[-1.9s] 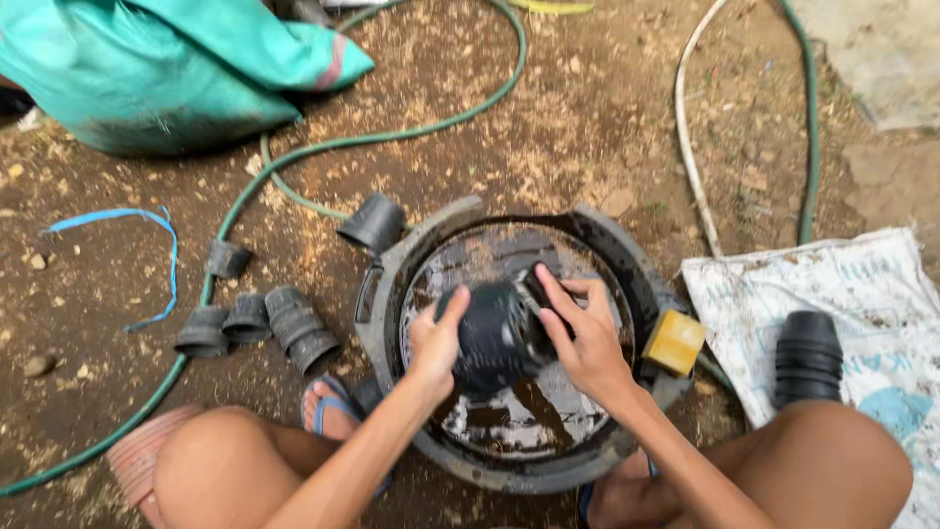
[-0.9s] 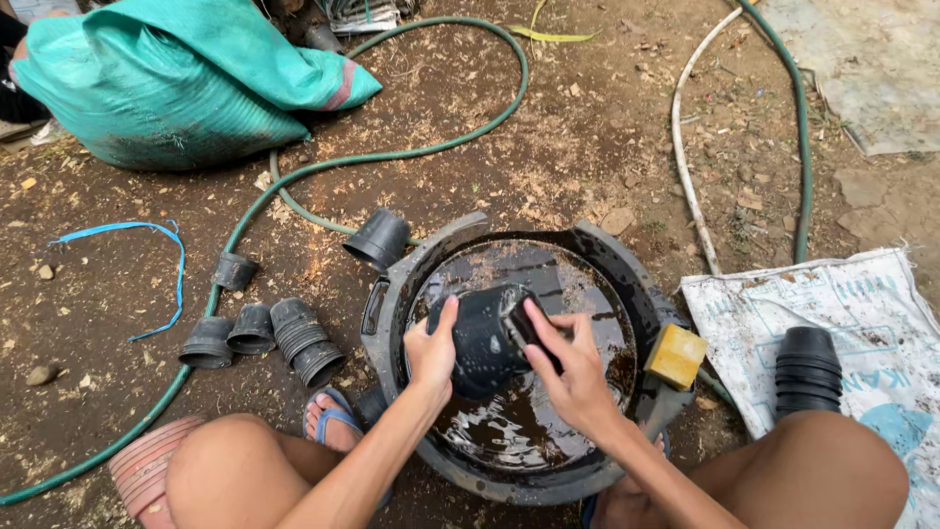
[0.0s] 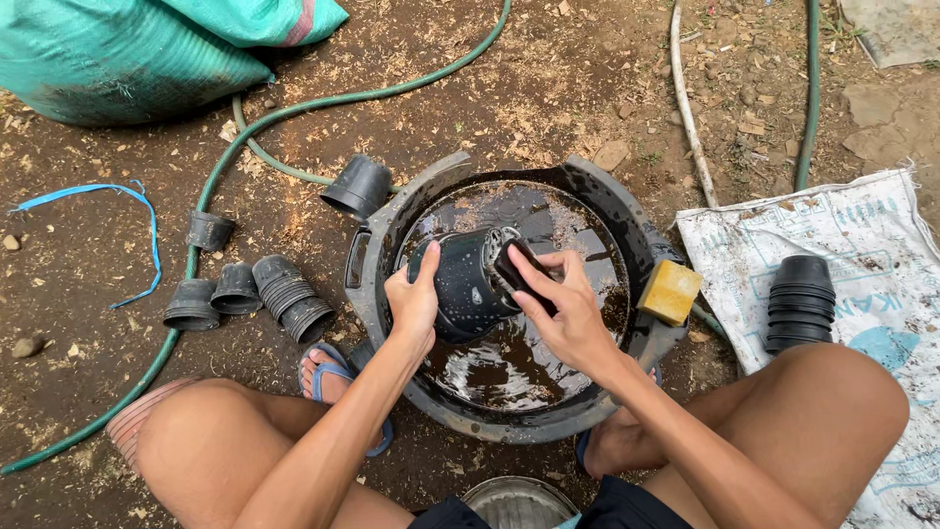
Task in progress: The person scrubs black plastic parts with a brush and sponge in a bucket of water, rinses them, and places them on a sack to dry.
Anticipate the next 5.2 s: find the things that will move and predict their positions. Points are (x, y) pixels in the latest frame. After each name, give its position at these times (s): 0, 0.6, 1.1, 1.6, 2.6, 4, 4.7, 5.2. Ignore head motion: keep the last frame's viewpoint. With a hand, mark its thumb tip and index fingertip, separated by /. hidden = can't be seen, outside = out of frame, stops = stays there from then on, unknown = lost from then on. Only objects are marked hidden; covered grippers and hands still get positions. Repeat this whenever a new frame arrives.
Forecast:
black plastic plant pot: (467, 282) (474, 260) (456, 252) (465, 256) (460, 258) (464, 251) (476, 270) (468, 270)
black scrub brush: (520, 270) (545, 232) (535, 253) (532, 247) (525, 277) (530, 261) (538, 250) (521, 262)
left hand: (434, 246)/(444, 256) (427, 230)/(442, 244) (408, 219)/(427, 228) (422, 223)/(433, 234) (421, 223)/(433, 234) (420, 223)/(436, 232) (434, 238)/(446, 245) (431, 237)/(446, 246)
right hand: (521, 292)/(518, 244) (542, 268)/(540, 224) (535, 276)/(526, 229) (532, 280)/(525, 235) (525, 294)/(518, 247) (527, 288)/(524, 241) (530, 282)/(526, 236) (526, 281)/(523, 233)

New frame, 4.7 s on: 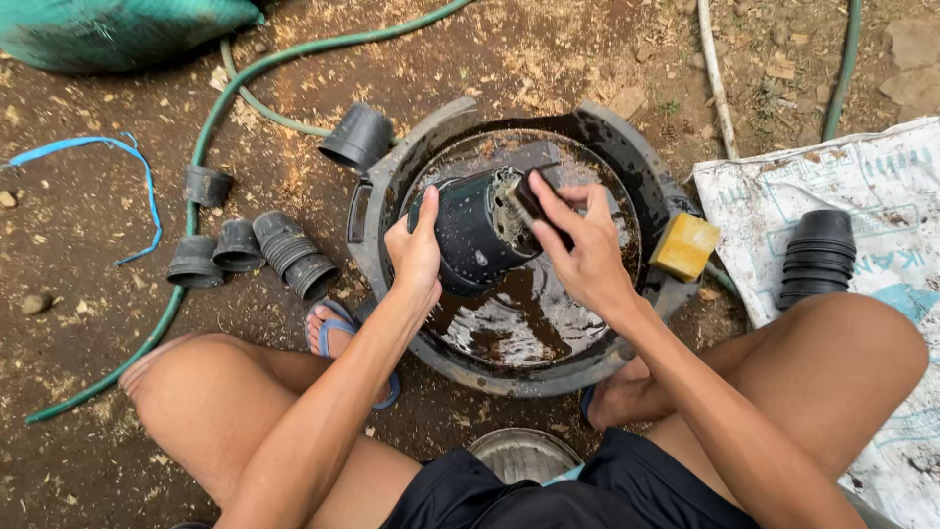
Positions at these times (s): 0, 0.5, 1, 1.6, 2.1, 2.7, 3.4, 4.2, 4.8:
black plastic plant pot: (473, 226) (464, 226) (476, 226) (469, 215) (456, 206) (450, 202) (467, 204) (457, 209) (468, 215)
black scrub brush: (538, 201) (519, 215) (523, 204) (543, 195) (522, 228) (517, 229) (546, 183) (545, 210) (564, 195)
left hand: (428, 193)/(441, 201) (425, 191)/(441, 201) (435, 189)/(448, 202) (416, 179)/(431, 187) (402, 164)/(417, 173) (395, 162)/(412, 178) (410, 177)/(427, 193) (405, 172)/(420, 181) (419, 178)/(433, 189)
right hand: (528, 236)/(525, 186) (525, 234)/(521, 183) (526, 241)/(525, 190) (536, 227)/(538, 176) (525, 248)/(517, 199) (523, 245)/(513, 195) (537, 225)/(534, 175) (545, 237)/(538, 187) (558, 230)/(552, 185)

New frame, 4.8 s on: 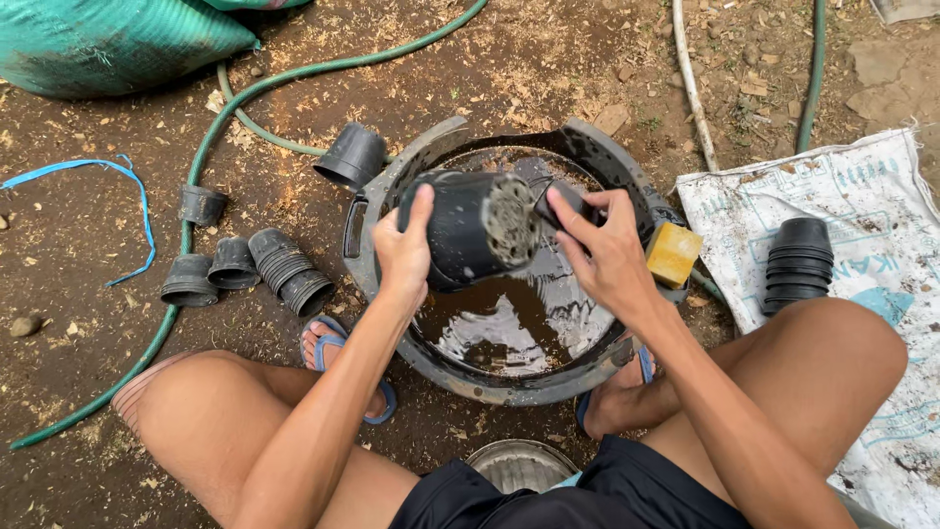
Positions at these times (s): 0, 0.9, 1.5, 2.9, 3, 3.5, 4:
black plastic plant pot: (470, 226) (455, 206) (459, 213) (469, 242) (476, 251) stops
black scrub brush: (564, 206) (562, 204) (542, 208) (522, 229) (521, 226) (523, 210) (530, 194)
left hand: (422, 191)/(435, 201) (393, 184)/(412, 195) (400, 195)/(419, 202) (422, 211)/(440, 223) (436, 215)/(448, 223) stops
right hand: (558, 240)/(552, 197) (548, 243)/(547, 194) (538, 244)/(537, 198) (527, 255)/(517, 211) (523, 255)/(516, 211) (523, 246)/(518, 201) (524, 233)/(520, 187)

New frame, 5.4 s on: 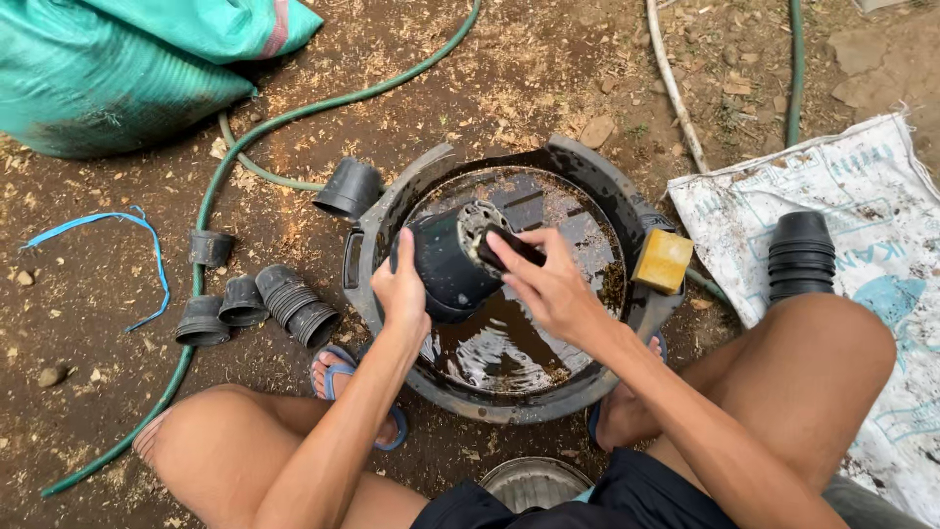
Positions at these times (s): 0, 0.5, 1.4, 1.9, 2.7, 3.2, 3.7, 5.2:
black plastic plant pot: (452, 260) (492, 294) (447, 231) (477, 240) (491, 287) (469, 301) (485, 301) (527, 306)
black scrub brush: (507, 250) (496, 258) (494, 279) (547, 244) (524, 273) (510, 311) (513, 317) (507, 292)
left hand: (407, 234)/(426, 245) (458, 250)/(454, 294) (396, 241)/(429, 219) (413, 232)/(444, 229) (463, 299)/(470, 302) (416, 308)/(469, 293) (437, 297)/(474, 298) (479, 313)/(483, 278)
right hand: (508, 268)/(494, 225) (508, 281)/(488, 243) (493, 284)/(483, 259) (551, 233)/(536, 223) (509, 295)/(519, 259) (516, 314)/(506, 288) (510, 326)/(506, 305) (514, 312)/(498, 282)

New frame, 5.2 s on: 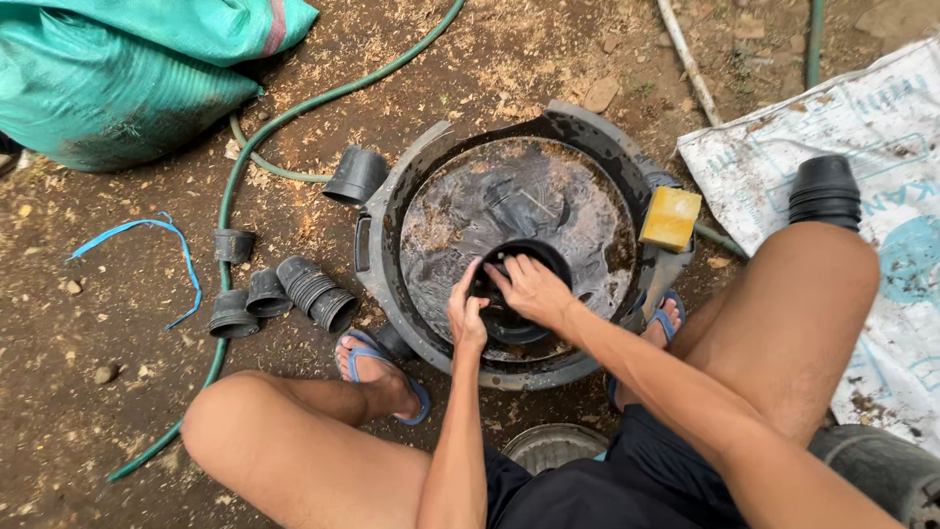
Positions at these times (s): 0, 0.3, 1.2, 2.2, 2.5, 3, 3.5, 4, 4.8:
left hand: (474, 297)/(476, 263) (475, 298)/(468, 256) (483, 293)/(468, 255) (485, 298)/(468, 258) (484, 300)/(465, 262) (486, 297)/(473, 262) (482, 307)/(468, 268) (478, 307)/(466, 271) (477, 305)/(457, 264)
right hand: (509, 293)/(490, 265) (504, 304)/(483, 274) (510, 296)/(499, 265) (514, 303)/(513, 278) (523, 284)/(516, 258) (504, 283)/(509, 240) (508, 306)/(481, 275) (511, 290)/(498, 259) (512, 292)/(488, 265)

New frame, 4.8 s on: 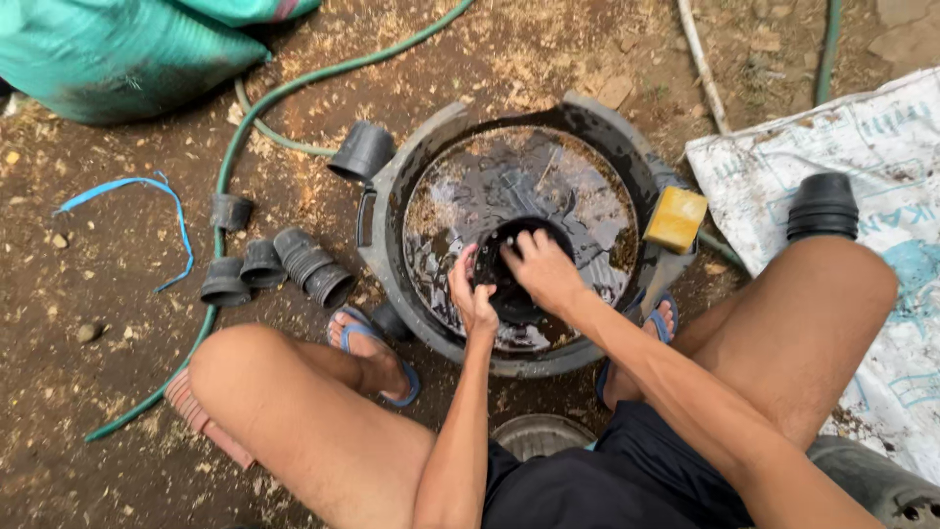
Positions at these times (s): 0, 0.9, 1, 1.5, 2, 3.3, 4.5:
black plastic plant pot: (523, 264) (526, 265) (532, 267) (502, 263) (528, 269) (528, 301) (513, 259)
black scrub brush: hidden (497, 265) (499, 267) (504, 276) hidden (497, 272) (539, 220)
left hand: (484, 287)/(467, 245) (494, 289)/(478, 248) (491, 288)/(478, 250) (473, 278)/(460, 269) (490, 283)/(480, 256) (483, 288)/(488, 271) (500, 288)/(505, 294)
right hand: (520, 277)/(498, 249) (512, 288)/(500, 254) (520, 287)/(499, 258) (512, 293)/(509, 265) (527, 271)/(523, 252) (525, 274)/(498, 271) (554, 213)/(537, 195)

